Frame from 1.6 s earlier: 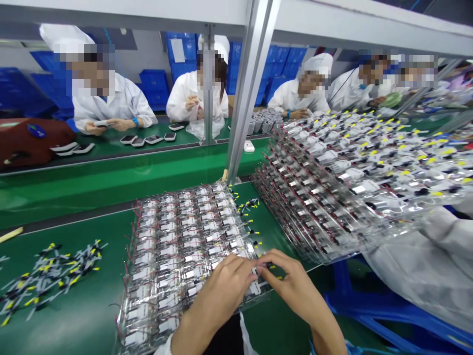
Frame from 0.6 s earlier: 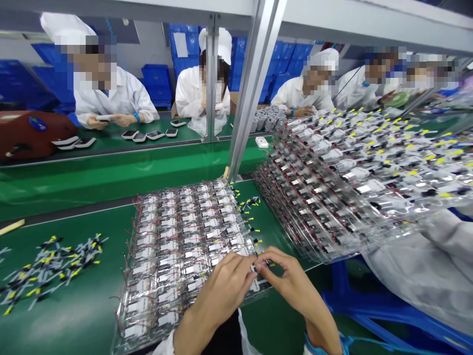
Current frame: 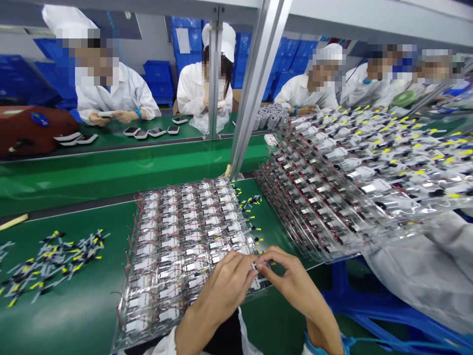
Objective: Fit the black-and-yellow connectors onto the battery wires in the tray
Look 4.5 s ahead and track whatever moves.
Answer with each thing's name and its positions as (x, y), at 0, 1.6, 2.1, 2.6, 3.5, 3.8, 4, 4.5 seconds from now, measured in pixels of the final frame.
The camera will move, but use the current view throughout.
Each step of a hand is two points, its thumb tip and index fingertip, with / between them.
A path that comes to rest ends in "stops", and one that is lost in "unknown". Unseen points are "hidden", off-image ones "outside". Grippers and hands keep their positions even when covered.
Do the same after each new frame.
black-and-yellow connector: hidden hidden (57, 287) (128, 294) (267, 251) (267, 246) (263, 248) (251, 247)
left hand: (257, 269)/(261, 265) (87, 264)/(93, 245) (63, 277)/(72, 271) (107, 306)/(119, 286) (242, 258)/(246, 251) (240, 260)/(247, 255) (240, 259)/(245, 252) (242, 256)/(243, 243)

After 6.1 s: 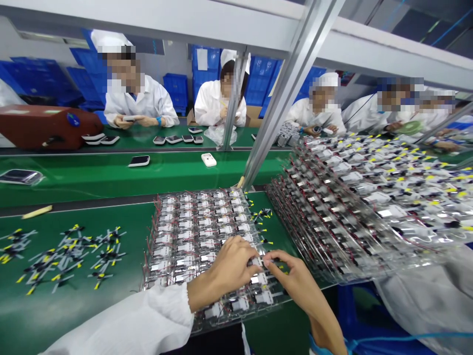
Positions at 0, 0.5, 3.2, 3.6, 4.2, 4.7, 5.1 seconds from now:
black-and-yellow connector: hidden hidden hidden hidden (263, 257) (261, 251) (255, 246)
left hand: (262, 271)/(258, 261) (262, 270)/(257, 264) (77, 292)/(93, 279) (214, 291)/(220, 289) (250, 261)/(253, 254) (249, 258)/(254, 249) (252, 260)/(252, 245)

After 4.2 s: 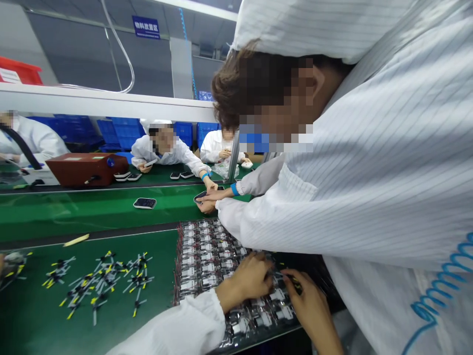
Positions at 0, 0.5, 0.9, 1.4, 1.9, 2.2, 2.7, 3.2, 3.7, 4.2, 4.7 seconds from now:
black-and-yellow connector: (279, 273) (277, 269) (271, 265) stops
right hand: (287, 276)/(280, 273) (283, 270)/(276, 268) (275, 267)/(270, 267) (275, 266)/(270, 268) (275, 268)/(270, 268) (276, 270)/(271, 270) (275, 268)/(271, 271) stops

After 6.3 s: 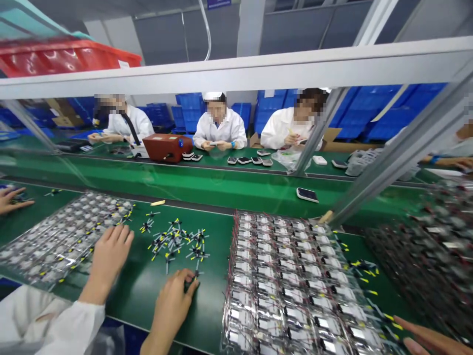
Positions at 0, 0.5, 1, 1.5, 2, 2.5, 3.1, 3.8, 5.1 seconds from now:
black-and-yellow connector: (194, 277) (194, 272) (270, 298) (382, 307) (384, 293) (369, 285) (361, 284) (359, 284) hidden
left hand: (190, 278)/(191, 277) (195, 270)/(198, 268) (271, 299)/(255, 296) (379, 309)/(371, 301) (346, 287)/(352, 291) (354, 293)/(354, 283) (358, 297)/(354, 283) (357, 296)/(351, 283) (347, 299)/(343, 283)

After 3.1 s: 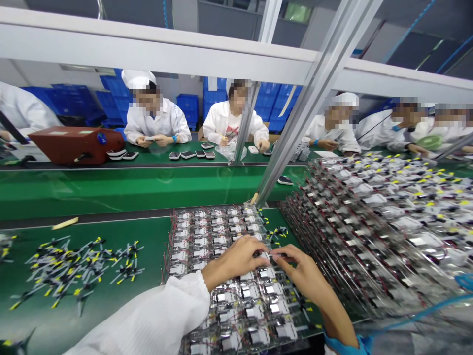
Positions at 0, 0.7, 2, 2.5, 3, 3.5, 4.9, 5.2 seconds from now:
black-and-yellow connector: (129, 272) (129, 272) (129, 272) (130, 282) (160, 281) (258, 268) (269, 242) (271, 244)
left hand: (271, 266)/(270, 255) (271, 266)/(268, 256) (264, 272)/(262, 258) (128, 284)/(140, 277) (151, 283)/(155, 277) (255, 275)/(253, 270) (262, 253)/(264, 243) (264, 254)/(262, 245)
right hand: (274, 256)/(270, 257) (272, 253)/(270, 257) (282, 270)/(278, 256) unknown

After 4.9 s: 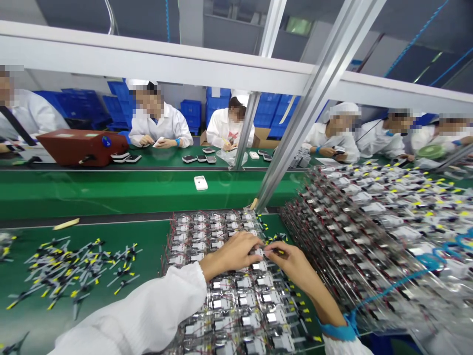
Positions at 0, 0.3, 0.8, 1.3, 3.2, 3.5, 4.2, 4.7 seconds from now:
black-and-yellow connector: (124, 282) (124, 282) (124, 282) (124, 282) (124, 298) (173, 276) (273, 242) (275, 238)
left hand: (261, 259)/(263, 249) (263, 260)/(261, 251) (263, 261)/(260, 253) (263, 260)/(260, 252) (127, 298)/(131, 299) (171, 281)/(171, 259) (279, 254)/(275, 246) (269, 242)/(273, 239)

